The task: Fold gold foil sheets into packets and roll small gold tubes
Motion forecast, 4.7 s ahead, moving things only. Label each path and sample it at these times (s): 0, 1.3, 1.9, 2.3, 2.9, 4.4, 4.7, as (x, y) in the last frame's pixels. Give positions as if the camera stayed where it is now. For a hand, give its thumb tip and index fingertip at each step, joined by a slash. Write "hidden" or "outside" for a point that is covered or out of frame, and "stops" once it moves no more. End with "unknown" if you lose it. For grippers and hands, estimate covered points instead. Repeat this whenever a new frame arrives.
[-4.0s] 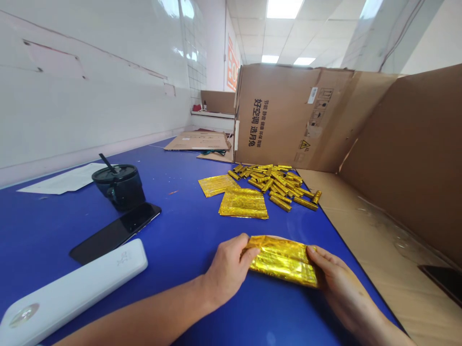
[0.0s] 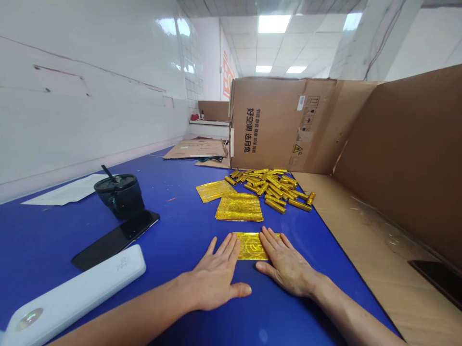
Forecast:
left hand: (251, 286)/(241, 242) (264, 274)/(265, 242) (265, 276)/(249, 234) (308, 300)/(286, 237) unknown
right hand: (259, 263)/(259, 235) (232, 266)/(238, 233) unknown

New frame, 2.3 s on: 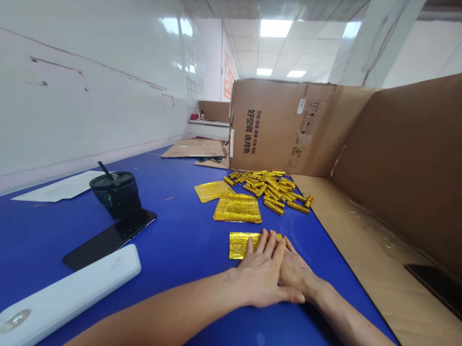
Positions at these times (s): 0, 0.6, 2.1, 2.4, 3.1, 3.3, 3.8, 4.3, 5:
right hand: (262, 271)/(258, 241) (271, 261)/(265, 244) (264, 238)/(264, 229) (253, 259)/(255, 234) unknown

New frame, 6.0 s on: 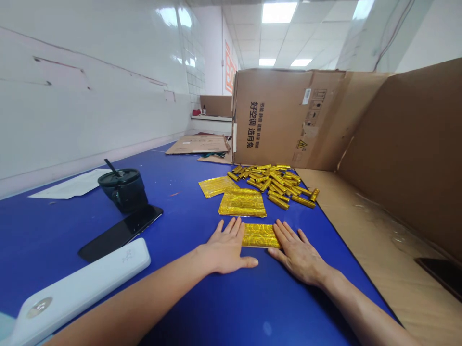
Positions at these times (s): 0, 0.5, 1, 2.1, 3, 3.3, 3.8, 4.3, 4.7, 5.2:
left hand: (261, 261)/(244, 224) (282, 260)/(272, 226) (262, 257)/(254, 224) (267, 260)/(264, 239) (238, 233)/(248, 231) (240, 229)/(245, 229) (241, 227)/(244, 228) (240, 230)/(242, 228) (239, 231)/(241, 228) (238, 231)/(242, 223)
right hand: (269, 248)/(274, 226) (269, 247)/(274, 226) (280, 240)/(274, 233) (290, 222)/(293, 227) (280, 239)/(274, 236) (278, 245)/(273, 233) (283, 231)/(283, 243) (283, 236)/(282, 240) stops

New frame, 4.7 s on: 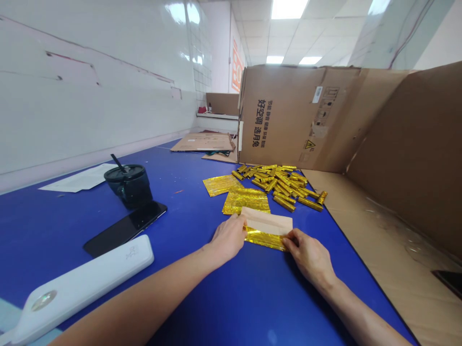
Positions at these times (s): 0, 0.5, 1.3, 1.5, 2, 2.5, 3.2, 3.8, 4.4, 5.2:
gold foil sheet with tan paper backing: (266, 229) (265, 229) (266, 230) (266, 230) (270, 232) (273, 239) (274, 251) (276, 252) (277, 264) (269, 259)
left hand: (243, 232)/(245, 229) (242, 232)/(246, 223) (269, 260)/(264, 237) (269, 258)/(263, 236) (265, 254)/(257, 228) (263, 248)/(259, 225) (257, 250)/(267, 235) (263, 263)/(275, 245) (267, 265)/(270, 263) (256, 252)/(258, 253)
right hand: (288, 240)/(287, 242) (287, 240)/(289, 245) (285, 241)/(284, 239) (270, 254)/(265, 243) (257, 274)/(263, 242) (246, 300)/(256, 257) (231, 336)/(243, 280) (245, 299)/(245, 298) (272, 252)/(263, 241) (276, 255)/(268, 241)

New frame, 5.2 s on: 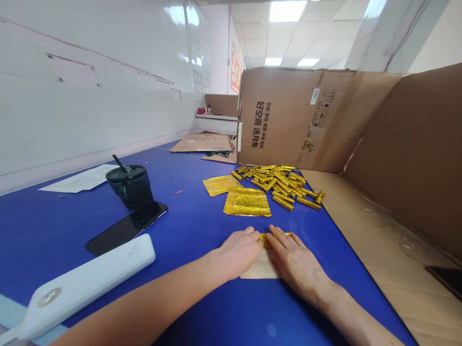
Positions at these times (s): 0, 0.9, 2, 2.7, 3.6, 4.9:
gold foil sheet with tan paper backing: (268, 257) (270, 251) (268, 245) (268, 246) (278, 259) (277, 258)
left hand: (255, 250)/(258, 251) (259, 283)/(256, 250) (258, 240)/(252, 247) (257, 249)/(263, 241) (271, 278)/(274, 269) (273, 279)/(268, 275)
right hand: (275, 252)/(268, 239) (299, 276)/(278, 249) (283, 244)/(284, 253) (283, 249)/(288, 252) (288, 247)/(278, 240) (295, 238)/(300, 247)

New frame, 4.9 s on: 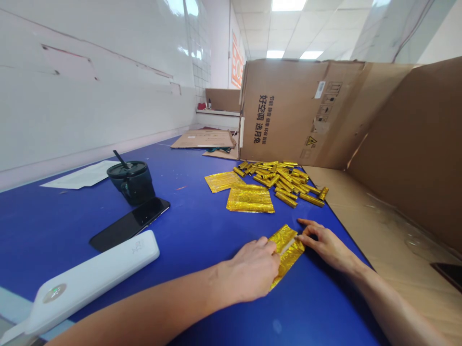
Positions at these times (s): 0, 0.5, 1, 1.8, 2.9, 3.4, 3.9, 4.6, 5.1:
gold foil sheet with tan paper backing: (281, 255) (281, 254) (283, 258) (279, 255) (280, 252) (280, 251) (280, 252) (281, 252) (290, 273)
left hand: (278, 275)/(272, 271) (279, 275)/(270, 271) (284, 283)/(277, 268) (280, 278)/(280, 253) (275, 277)/(284, 246) (288, 293)/(288, 264) (293, 316)/(290, 268) (295, 320)/(290, 261) outside/(297, 282)
right hand: (299, 234)/(304, 244) (300, 229)/(302, 236) (300, 230)/(300, 236) (289, 247)/(278, 236) (299, 232)/(304, 240) (298, 239)/(301, 244) (301, 241)/(302, 245) (300, 237)/(293, 228) (291, 244)/(279, 233)

